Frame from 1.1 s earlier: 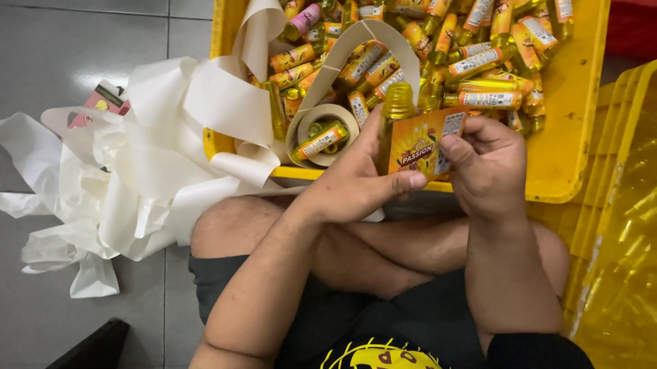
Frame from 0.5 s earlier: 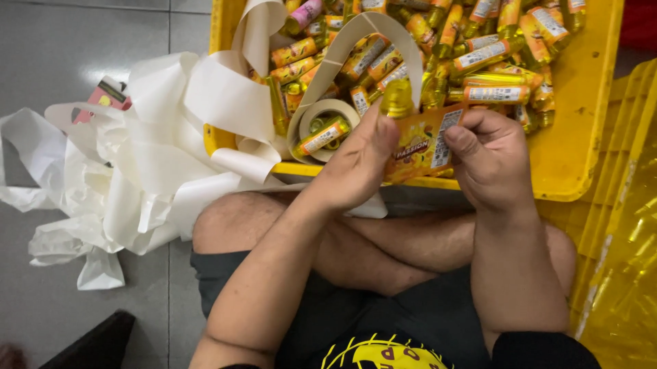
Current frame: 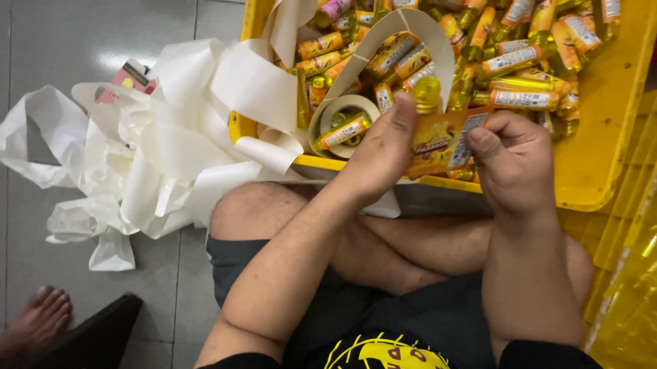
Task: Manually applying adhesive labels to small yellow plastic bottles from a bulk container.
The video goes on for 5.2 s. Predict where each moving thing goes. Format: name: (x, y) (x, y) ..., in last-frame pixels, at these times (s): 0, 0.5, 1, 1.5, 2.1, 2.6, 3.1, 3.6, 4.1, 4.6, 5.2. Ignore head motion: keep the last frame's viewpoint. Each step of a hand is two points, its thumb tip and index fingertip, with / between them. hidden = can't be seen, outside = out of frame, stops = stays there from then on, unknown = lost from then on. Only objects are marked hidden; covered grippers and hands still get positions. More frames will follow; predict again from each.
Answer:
small yellow plastic bottle: (423, 123) (435, 132) (449, 142) (450, 151) (448, 138) (413, 107) outside hidden hidden hidden hidden
orange Passion label: (446, 142) (460, 145) (460, 153) (452, 162) (450, 151) (426, 122) hidden hidden hidden hidden hidden
orange Passion label: hidden hidden hidden hidden hidden hidden hidden hidden (435, 109) (413, 128) (473, 143)
white label roll backing strip: (431, 34) (431, 34) (431, 34) (431, 34) (431, 34) (431, 34) (448, 115) (437, 135) (411, 146) (389, 166) (390, 147)
left hand: (409, 105)/(438, 104) (451, 160)/(461, 124) (452, 185)/(460, 124) (447, 189)/(458, 144) (436, 158)/(453, 132) (430, 118)/(443, 87) (396, 123)/(386, 88) (415, 184)/(437, 123) (410, 157)/(414, 124) (397, 162)/(411, 160) (365, 161)/(386, 137)
right hand: (471, 128)/(479, 143) (483, 129)/(485, 149) (482, 129)/(482, 151) (477, 135)/(477, 155) (473, 134)/(470, 152) (439, 141)/(457, 93) (403, 17)/outside (488, 108)/(479, 95) (450, 130)/(474, 114) (419, 155)/(419, 140) (498, 137)/(486, 151)

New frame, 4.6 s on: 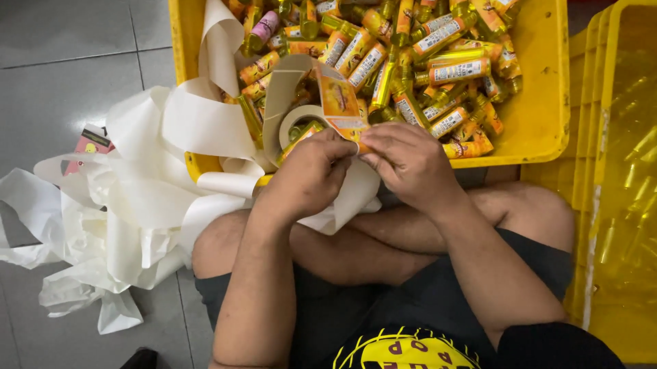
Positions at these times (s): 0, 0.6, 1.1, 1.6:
orange Passion label: (351, 129) (410, 128) (529, 211) (600, 262)
white label roll backing strip: (349, 169) (347, 151) (326, 154) (326, 154)
left hand: (345, 164)/(359, 159) (318, 171)/(333, 143) (479, 227)/(466, 170) (602, 273)/(630, 238)
right hand: (364, 152)/(361, 139) (430, 117)/(424, 132) (532, 196)/(527, 193) (589, 269)/(585, 261)

